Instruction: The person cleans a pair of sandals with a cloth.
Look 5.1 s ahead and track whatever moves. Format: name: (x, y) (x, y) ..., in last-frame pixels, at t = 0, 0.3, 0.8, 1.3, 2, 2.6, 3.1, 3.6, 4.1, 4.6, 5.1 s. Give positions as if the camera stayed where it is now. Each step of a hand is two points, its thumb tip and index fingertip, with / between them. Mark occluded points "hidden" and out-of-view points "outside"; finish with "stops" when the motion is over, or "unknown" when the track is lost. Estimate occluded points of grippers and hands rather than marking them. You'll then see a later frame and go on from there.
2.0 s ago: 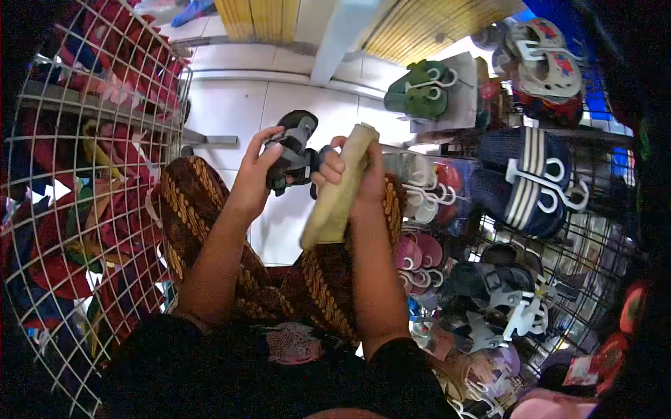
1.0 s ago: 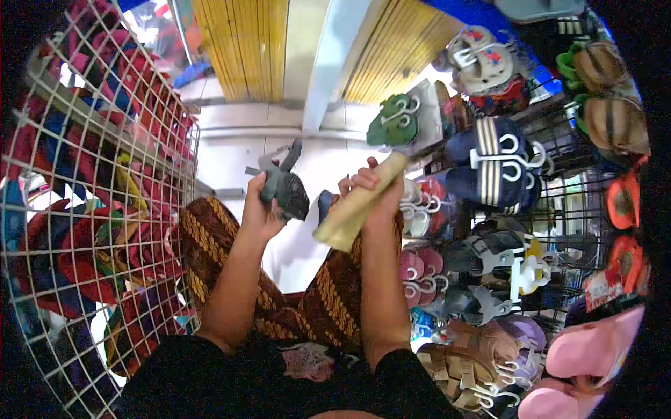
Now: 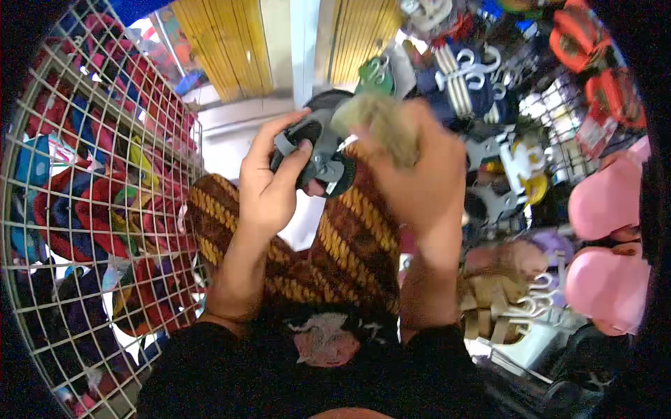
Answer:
pair of small black and grey sandals: (318, 145) (335, 212) (344, 223) (339, 213) (337, 204) (331, 199) (339, 205) (335, 197) (337, 199) (328, 197) (336, 198)
folded beige cloth: (377, 126) (379, 179) (382, 222) (378, 222) (386, 203) (377, 196) (378, 190) (387, 194) (373, 203) (379, 201) (366, 195)
left hand: (306, 142)/(305, 113) (329, 216)/(332, 194) (342, 247)/(350, 199) (334, 221)/(338, 193) (331, 207)/(334, 187) (327, 200)/(328, 186) (332, 205)/(332, 190) (330, 201)/(328, 188) (333, 207)/(329, 192) (320, 193)/(324, 192) (332, 201)/(328, 193)
right hand: (365, 133)/(390, 122) (367, 180)/(388, 178) (373, 224)/(391, 220) (370, 226)/(386, 221) (374, 204)/(393, 202) (365, 195)/(384, 198) (367, 190)/(388, 195) (379, 194)/(392, 193) (364, 208)/(373, 198) (369, 202)/(385, 195) (354, 196)/(376, 194)

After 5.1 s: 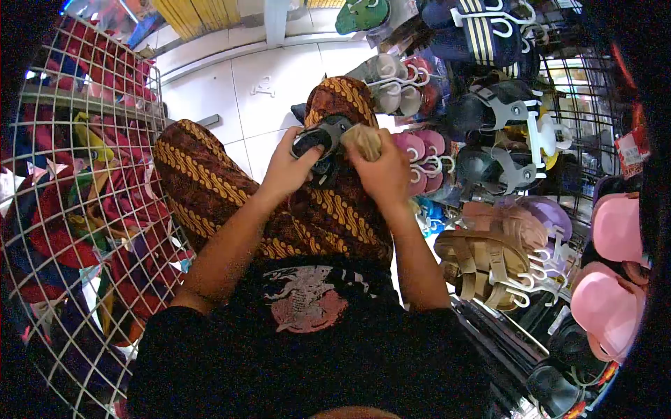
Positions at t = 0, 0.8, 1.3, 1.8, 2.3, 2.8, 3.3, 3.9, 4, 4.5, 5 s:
pair of small black and grey sandals: (323, 142) (331, 159) (317, 200) (319, 202) (324, 196) (326, 200) (323, 194) (310, 119) (312, 120) (294, 118) (298, 120)
folded beige cloth: (362, 141) (394, 144) (359, 196) (359, 204) (360, 190) (366, 202) (353, 185) (333, 140) (338, 135) (316, 162) (310, 204)
left hand: (319, 146)/(312, 136) (316, 163)/(317, 142) (310, 201)/(321, 185) (312, 201)/(320, 186) (317, 200)/(322, 183) (321, 200)/(323, 178) (317, 189)/(320, 172) (317, 144)/(298, 116) (320, 152)/(306, 123) (266, 120)/(305, 124) (274, 117)/(299, 113)
right hand: (348, 144)/(373, 139) (377, 139)/(398, 132) (351, 206)/(371, 191) (353, 213)/(371, 197) (351, 198)/(368, 185) (357, 210)/(375, 198) (346, 197)/(366, 183) (339, 153)/(352, 134) (340, 152)/(354, 132) (314, 166)/(307, 147) (311, 213)/(292, 184)

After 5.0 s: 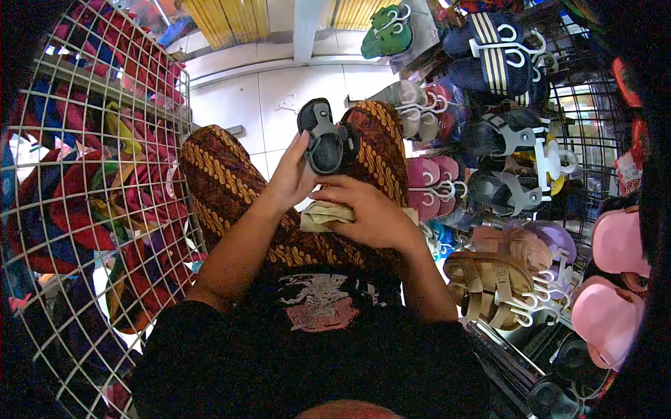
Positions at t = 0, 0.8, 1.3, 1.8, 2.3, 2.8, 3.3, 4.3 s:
pair of small black and grey sandals: (326, 137) (334, 147) (328, 147) (333, 149) (326, 154) (348, 178) (366, 184) (381, 180)
folded beige cloth: (333, 216) (341, 184) (333, 190) (334, 189) (355, 207) (396, 189) (432, 175) (377, 200)
left hand: (305, 133)/(327, 131) (308, 142)/(339, 140) (305, 139)/(334, 144) (314, 141)/(331, 139) (298, 141)/(332, 132) (323, 157)/(353, 166) (345, 161)/(356, 167) (133, 154)/(130, 143)
right hand: (333, 224)/(318, 196) (351, 192)/(344, 162) (347, 205)/(327, 174) (342, 204)/(333, 168) (359, 226)/(354, 187) (391, 205)/(399, 181) (423, 186)/(434, 166) (383, 216)/(375, 185)

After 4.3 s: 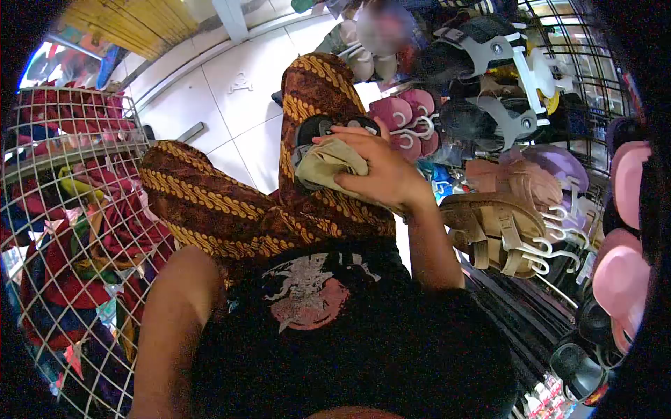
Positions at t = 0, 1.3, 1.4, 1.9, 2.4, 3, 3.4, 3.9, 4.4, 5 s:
pair of small black and grey sandals: (330, 141) (324, 154) (329, 154) (343, 178) (342, 179) (327, 178) (250, 145) (194, 85) (216, 86) (217, 86)
folded beige cloth: (331, 166) (332, 175) (340, 179) (392, 181) (372, 161) (369, 160) (307, 100) (226, 44) stops
left hand: (78, 221)/(75, 209) (266, 116)/(277, 112) (315, 139)/(322, 127) (343, 189)/(360, 166) (332, 191)/(343, 177) (325, 180)/(331, 156) (245, 128)/(255, 90) (188, 79)/(178, 64) (210, 75)/(210, 57) (213, 74)/(217, 61)
right hand: (344, 181)/(325, 149) (339, 186)/(326, 157) (345, 186)/(336, 154) (398, 155)/(382, 147) (369, 173)/(391, 158) (362, 163)/(377, 147) (279, 79)/(298, 58) (204, 35)/(219, 24) (206, 36)/(222, 39) (206, 34)/(228, 43)

